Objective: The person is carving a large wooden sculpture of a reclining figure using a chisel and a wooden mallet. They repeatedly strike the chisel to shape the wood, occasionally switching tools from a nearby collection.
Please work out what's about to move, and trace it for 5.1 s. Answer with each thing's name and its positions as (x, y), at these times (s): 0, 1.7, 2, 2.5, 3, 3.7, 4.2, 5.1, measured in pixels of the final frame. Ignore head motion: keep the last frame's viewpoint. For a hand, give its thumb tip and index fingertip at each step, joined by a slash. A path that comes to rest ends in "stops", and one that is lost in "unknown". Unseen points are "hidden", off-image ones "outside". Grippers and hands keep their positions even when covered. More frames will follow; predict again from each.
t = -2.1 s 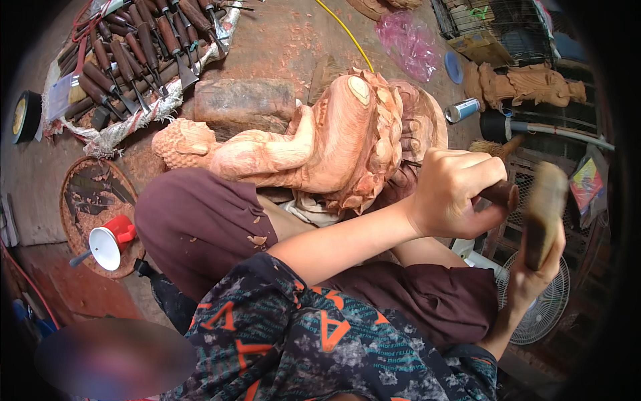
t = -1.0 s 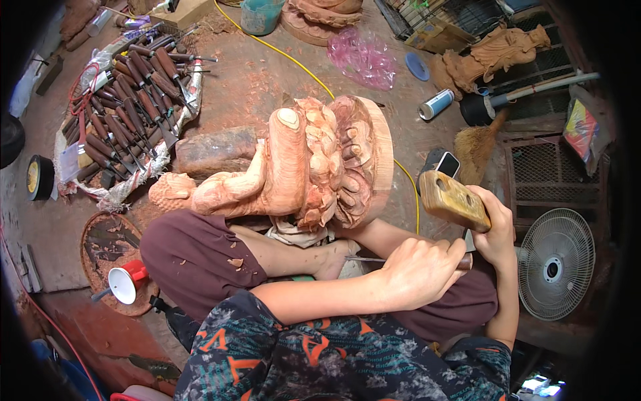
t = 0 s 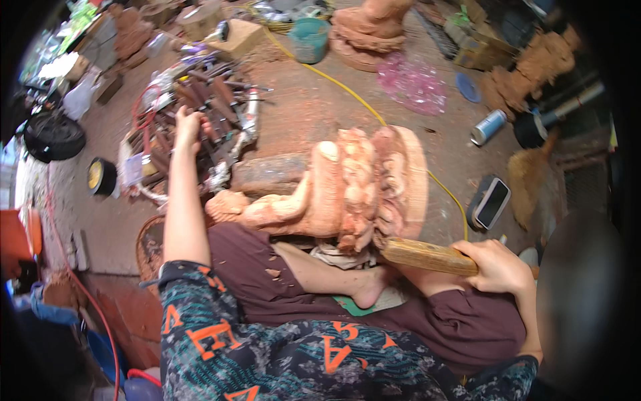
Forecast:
flat wooden mallet with holes: (435, 259) (535, 194) (581, 211) (583, 197) (580, 188) (585, 191) (590, 175) (565, 157)
wide flat chisel with brown wooden handle: hidden (380, 91) (504, 154) (484, 146) (476, 137) (472, 136) (472, 139) (464, 126)
left hand: (201, 112)/(195, 103) (377, 30)/(385, 23) (529, 159)/(525, 114) (527, 151)/(514, 114) (523, 134)/(504, 110) (516, 133)/(496, 113) (514, 134)/(492, 117) (503, 113)/(486, 105)
right hand: (468, 278)/(455, 253) (515, 236)/(530, 211) (561, 215)/(571, 187) (568, 195)/(571, 165) (563, 191)/(566, 161) (557, 197)/(573, 163) (563, 188)/(577, 155) (551, 180)/(565, 148)

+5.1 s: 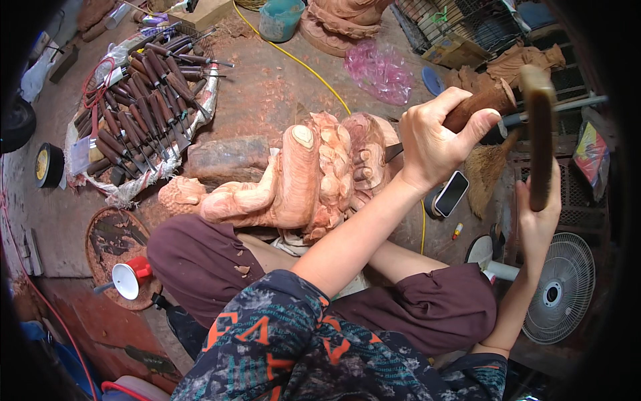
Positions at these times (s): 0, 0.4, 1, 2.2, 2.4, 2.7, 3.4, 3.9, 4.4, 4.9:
flat wooden mallet with holes: (541, 160) (531, 157) (500, 179) (505, 187) (482, 179) (436, 191) (425, 194) (456, 179) (517, 168) (549, 199)
wide flat chisel with brown wooden handle: (451, 121) (453, 117) (413, 355) (450, 319) (442, 348) (421, 344) (406, 329) (391, 312) (459, 217) (468, 158)
left hand: (495, 116)/(474, 104) (491, 114)/(469, 109) (497, 372)/(506, 353) (482, 346)/(502, 312) (501, 365)/(507, 348) (490, 352)/(495, 333) (479, 350)/(500, 314) (471, 313)/(481, 293) (501, 248)/(511, 205) (512, 175)/(502, 140)
right hand: (525, 179)/(541, 153) (517, 190)/(533, 159) (476, 211)/(488, 190) (476, 220)/(489, 201) (460, 224)/(470, 194) (439, 235)/(440, 196) (437, 238)/(435, 198) (449, 230)/(453, 193) (490, 206)/(501, 173) (523, 200)/(540, 171)

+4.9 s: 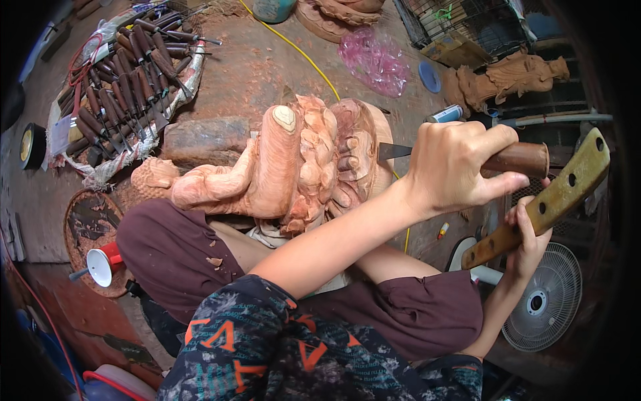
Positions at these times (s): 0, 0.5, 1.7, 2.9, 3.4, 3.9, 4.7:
flat wooden mallet with holes: (546, 208) (547, 204) (554, 195) (545, 204) (551, 214) (541, 203) (551, 214)
wide flat chisel with brown wooden handle: (466, 155) (461, 135) (456, 140) (470, 167) (462, 138) (463, 152) (462, 153)
left hand: (513, 178)/(505, 140) (515, 145)/(494, 110) (507, 154)/(490, 116) (513, 191)/(505, 148) (514, 151)/(492, 113) (510, 170)/(494, 129) (508, 173)/(492, 130)
right hand: (518, 206)/(537, 177) (523, 201)/(544, 170) (522, 202)/(544, 176) (507, 215)/(523, 202) (515, 218)/(543, 183) (514, 215)/(543, 186) (517, 214)/(545, 187)

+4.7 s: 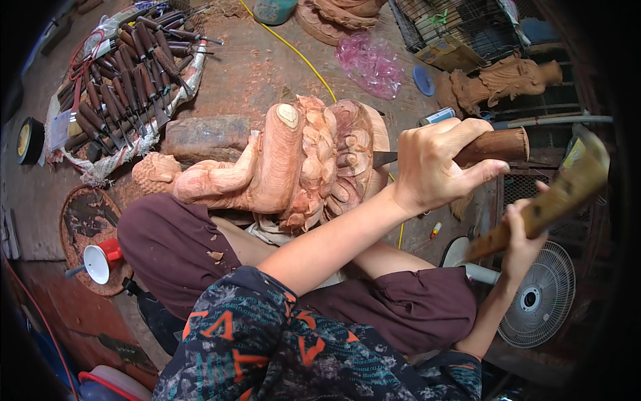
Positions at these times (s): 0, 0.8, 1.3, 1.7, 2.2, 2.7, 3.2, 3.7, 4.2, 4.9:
flat wooden mallet with holes: (541, 209) (533, 192) (531, 189) (530, 203) (538, 217) (545, 215) (534, 200) (518, 195) (542, 228) (537, 232)
wide flat chisel with brown wooden handle: (453, 150) (456, 157) (448, 140) (455, 168) (456, 151) (452, 158) (449, 162) (447, 161) (452, 164) (453, 157)
left hand: (497, 168)/(481, 129) (498, 181)/(493, 140) (494, 158)/(476, 121) (496, 194)/(491, 153) (499, 166)/(482, 132) (498, 179)/(482, 142) (494, 182)/(480, 141) (489, 189)/(477, 151) (491, 187)/(480, 146) (495, 178)/(480, 140)
right hand: (508, 209)/(534, 183) (495, 207)/(516, 183) (500, 207)/(519, 184) (494, 217)/(513, 195) (501, 219)/(527, 190) (512, 219)/(537, 195) (511, 221)/(535, 195) (499, 220)/(518, 196) (517, 218)/(546, 195) (520, 218)/(547, 195)

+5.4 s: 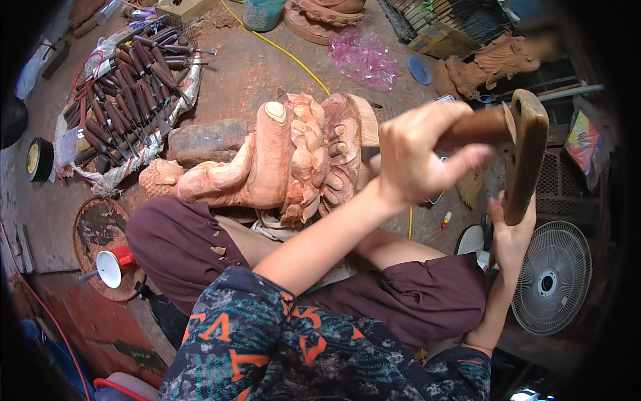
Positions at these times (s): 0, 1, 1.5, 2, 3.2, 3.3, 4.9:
flat wooden mallet with holes: (523, 170) (540, 203) (538, 205) (526, 203) (541, 207) (547, 207) (543, 222)
wide flat chisel with brown wooden handle: (443, 136) (446, 161) (446, 168) (441, 174) (441, 182) (443, 196) (444, 179)
left hand: (491, 164)/(471, 125) (485, 180)/(476, 144) (484, 189)/(477, 154) (480, 198)/(476, 160) (481, 218)/(475, 179) (480, 229)/(476, 191) (484, 208)/(475, 172)
right hand: (496, 198)/(514, 172) (503, 211)/(529, 179) (503, 214)/(524, 192) (503, 215)/(527, 194) (502, 218)/(524, 197) (502, 218)/(524, 198) (506, 220)/(532, 194)

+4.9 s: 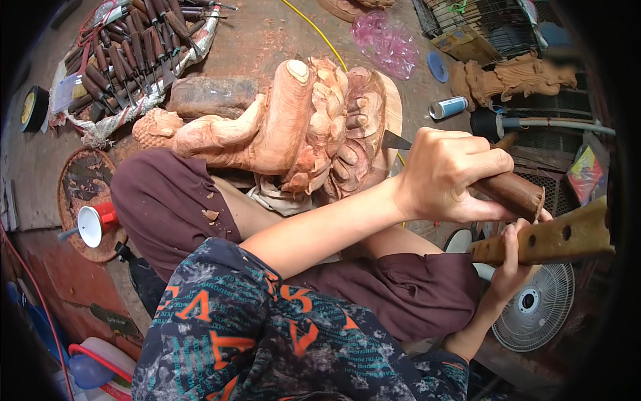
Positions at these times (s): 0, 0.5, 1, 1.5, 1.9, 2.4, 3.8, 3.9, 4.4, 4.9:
flat wooden mallet with holes: (546, 239) (552, 244) (543, 222) (554, 251) (547, 278) (557, 271) (532, 296) (540, 279) (529, 285) (529, 301)
wide flat chisel with brown wooden handle: (466, 173) (468, 166) (464, 185) (456, 206) (455, 203) (450, 203) (445, 218) (442, 216) (433, 238) (431, 236)
left hand: (499, 211)/(498, 173) (503, 200)/(500, 158) (495, 226)/(502, 185) (479, 246)/(491, 204) (481, 243)/(489, 203) (474, 244)/(486, 201) (469, 255)/(468, 224) (468, 253)/(467, 223) (450, 281)/(463, 249) (447, 278)/(457, 245)
right hand: (512, 229)/(539, 209) (521, 227)/(541, 217) (505, 230)/(530, 216) (519, 240)/(541, 221) (525, 247)/(549, 237) (518, 244)/(543, 230) (518, 249)/(544, 242) (516, 246)/(542, 239) (501, 240)/(528, 234) (508, 249)/(537, 250)

